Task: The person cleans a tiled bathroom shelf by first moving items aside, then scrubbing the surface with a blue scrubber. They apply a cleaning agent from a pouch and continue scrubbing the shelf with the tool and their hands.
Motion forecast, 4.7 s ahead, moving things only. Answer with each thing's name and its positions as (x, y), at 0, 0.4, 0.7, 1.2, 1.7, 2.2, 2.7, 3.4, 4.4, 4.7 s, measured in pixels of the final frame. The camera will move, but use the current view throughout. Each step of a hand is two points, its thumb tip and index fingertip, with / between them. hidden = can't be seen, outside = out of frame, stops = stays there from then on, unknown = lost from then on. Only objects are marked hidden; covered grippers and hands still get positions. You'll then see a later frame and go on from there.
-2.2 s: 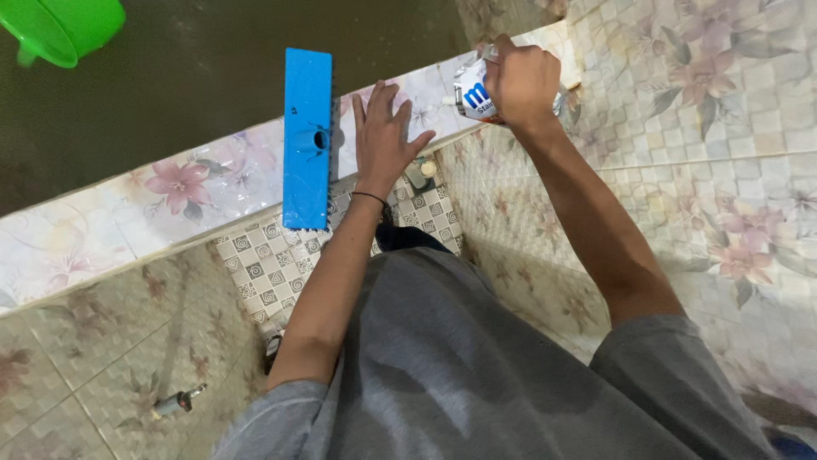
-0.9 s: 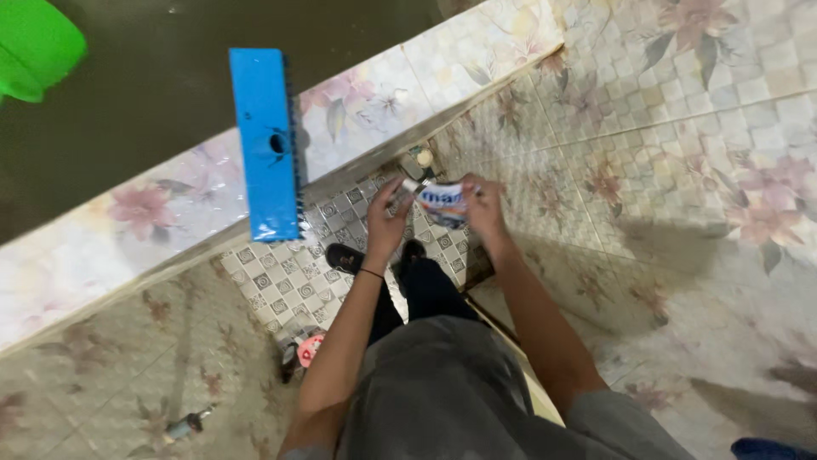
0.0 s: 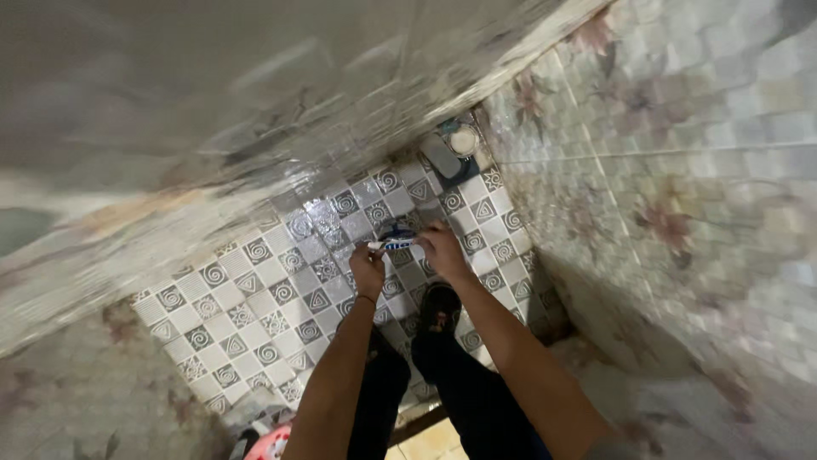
white cleaning agent pouch: (397, 236) (385, 229) (455, 199) stops
left hand: (378, 250)/(375, 253) (371, 235)/(367, 228) (367, 248)/(366, 238) (405, 182)/(409, 168) outside outside outside outside (749, 12)/outside (508, 73)/outside
right hand: (420, 240)/(419, 238) (417, 232)/(423, 218) (430, 275)/(428, 251) (473, 216)/(472, 147) (428, 88)/outside (550, 31)/outside outside outside (649, 97)/outside (522, 136)/(486, 1)

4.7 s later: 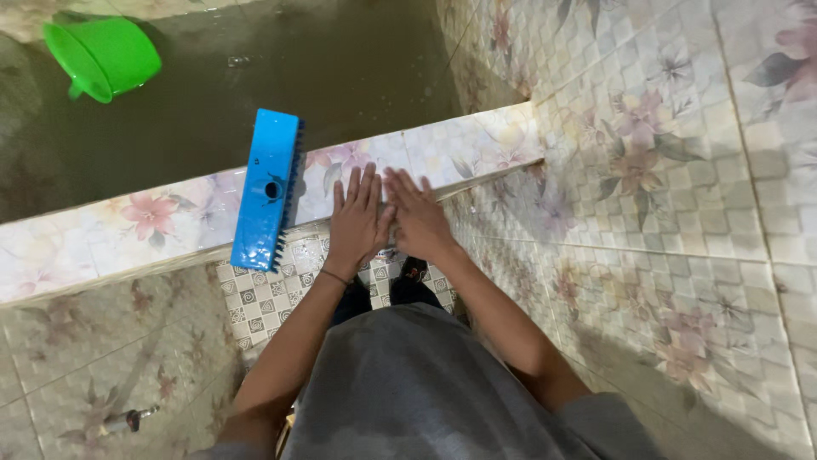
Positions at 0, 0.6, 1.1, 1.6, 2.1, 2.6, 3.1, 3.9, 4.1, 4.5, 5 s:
blue scrub brush head: (267, 190) (267, 190) (267, 190) (267, 190) (267, 190) (267, 190) (259, 186) (322, 184) (296, 159) (324, 170) (315, 191)
left hand: (388, 207)/(373, 173) (360, 204)/(345, 174) (357, 201)/(342, 167) (377, 197)/(363, 163) (372, 202)/(351, 173) (358, 210)/(338, 180) (371, 195)/(353, 171) (306, 161)/(302, 166) (279, 125)/(277, 135) (311, 139)/(309, 150) (300, 160)/(297, 169)
right hand: (400, 227)/(389, 182) (417, 210)/(419, 155) (417, 185)/(424, 137) (406, 182)/(409, 134) (373, 203)/(358, 164) (377, 191)/(341, 169) (285, 196)/(236, 175) (335, 206)/(324, 172) (301, 182)/(286, 138) (329, 194)/(328, 160) (322, 212)/(318, 175)

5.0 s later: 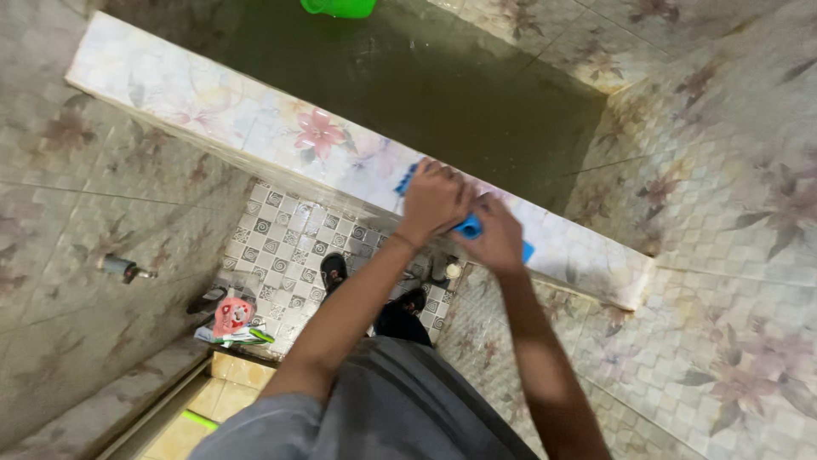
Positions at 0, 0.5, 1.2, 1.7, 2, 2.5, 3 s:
blue scrub brush head: (466, 218) (428, 217) (421, 195) (341, 195) (338, 176) (291, 184) (230, 173)
left hand: (472, 186)/(456, 187) (429, 179)/(420, 186) (427, 160)/(415, 167) (336, 154)/(331, 164) (339, 135)/(335, 145) (292, 143)/(289, 155) (233, 123)/(233, 138)
right hand: (448, 233)/(465, 202) (413, 233)/(429, 196) (408, 209)/(424, 180) (340, 213)/(347, 181) (335, 195)/(345, 160) (294, 203)/(303, 162) (233, 184)/(240, 135)

